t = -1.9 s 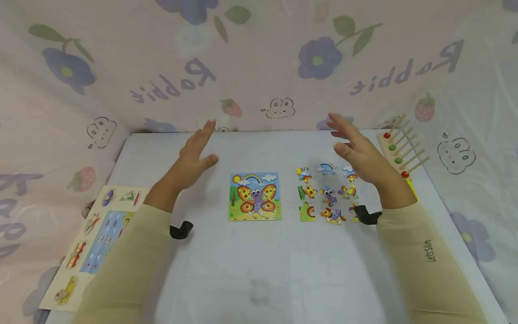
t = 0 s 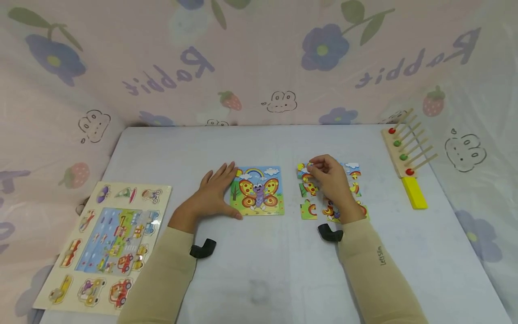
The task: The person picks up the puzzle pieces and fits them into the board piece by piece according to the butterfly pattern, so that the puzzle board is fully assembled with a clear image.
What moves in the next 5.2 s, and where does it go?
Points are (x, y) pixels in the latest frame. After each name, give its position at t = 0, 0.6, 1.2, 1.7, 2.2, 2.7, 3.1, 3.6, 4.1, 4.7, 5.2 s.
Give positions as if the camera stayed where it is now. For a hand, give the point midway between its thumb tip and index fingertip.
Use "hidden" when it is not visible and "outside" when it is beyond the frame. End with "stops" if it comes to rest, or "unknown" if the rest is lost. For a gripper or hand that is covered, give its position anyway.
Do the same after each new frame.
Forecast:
sun corner puzzle piece: (305, 171) (269, 175) (244, 174) stops
right hand: (312, 165) (276, 173) (261, 189) (246, 189) (242, 187) (274, 159) (324, 140) (361, 139) (340, 159) (340, 161) (335, 156)

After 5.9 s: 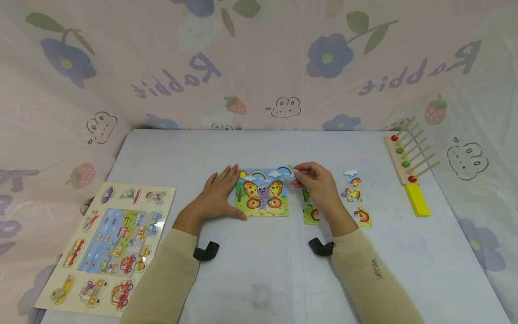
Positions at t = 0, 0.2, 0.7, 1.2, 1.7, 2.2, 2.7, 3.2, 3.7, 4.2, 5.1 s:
rainbow puzzle piece: (285, 173) (274, 177) (259, 177) stops
right hand: (298, 171) (287, 175) (271, 174) (268, 176) (258, 189) (257, 191) (259, 178) (299, 158) (351, 153) (380, 152) (354, 176)

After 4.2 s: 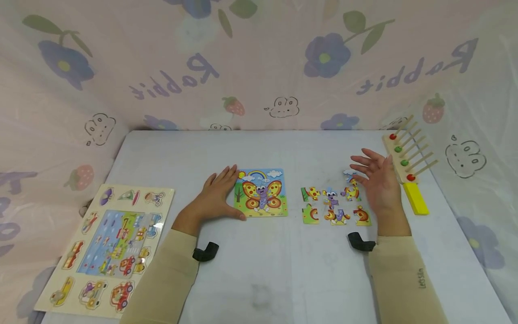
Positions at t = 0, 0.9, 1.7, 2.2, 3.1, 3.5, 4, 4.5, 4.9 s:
cloud corner puzzle piece: (350, 176) (350, 178) (345, 174) (329, 175) (284, 183) (276, 177) stops
right hand: (378, 151) (352, 175) (351, 169) (332, 170) (290, 180) (281, 173) (277, 180) (271, 190) (274, 182)

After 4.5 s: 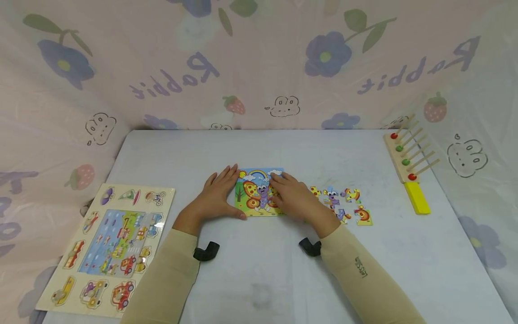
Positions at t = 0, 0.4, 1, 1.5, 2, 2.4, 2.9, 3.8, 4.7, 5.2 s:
tree and wing puzzle piece: (315, 192) (315, 192) (315, 192) (315, 192) (311, 193) (313, 192) (315, 181) (270, 194) (247, 190) (246, 191)
right hand: (271, 190) (275, 182) (321, 164) (335, 169) (319, 193) (323, 190) (327, 179) (281, 195) (256, 192) (250, 204)

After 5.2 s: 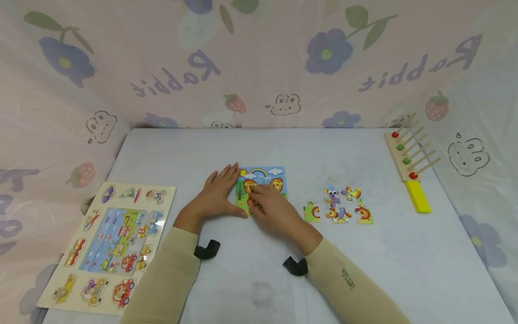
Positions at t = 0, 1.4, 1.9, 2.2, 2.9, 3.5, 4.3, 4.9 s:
green grass corner puzzle piece: (312, 212) (312, 212) (312, 212) (312, 212) (312, 212) (312, 216) (286, 207) (265, 200)
right hand: (251, 202) (252, 195) (294, 184) (323, 181) (316, 205) (316, 211) (294, 206) (270, 198)

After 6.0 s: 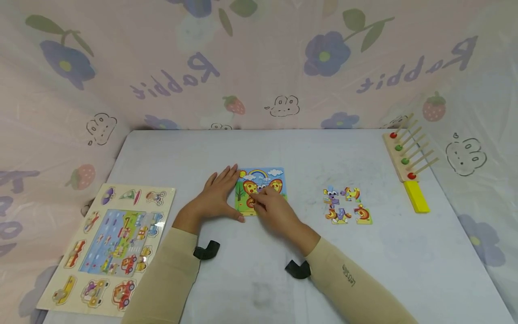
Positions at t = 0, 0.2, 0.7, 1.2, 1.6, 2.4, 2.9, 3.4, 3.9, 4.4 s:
butterfly face puzzle piece: (331, 196) (331, 196) (331, 196) (331, 196) (331, 196) (331, 196) (331, 196) (332, 197) (332, 194) (315, 196)
right hand: (254, 201) (254, 201) (253, 204) (255, 200) (273, 190) (347, 172) (359, 172) (334, 196) (337, 191) (322, 193)

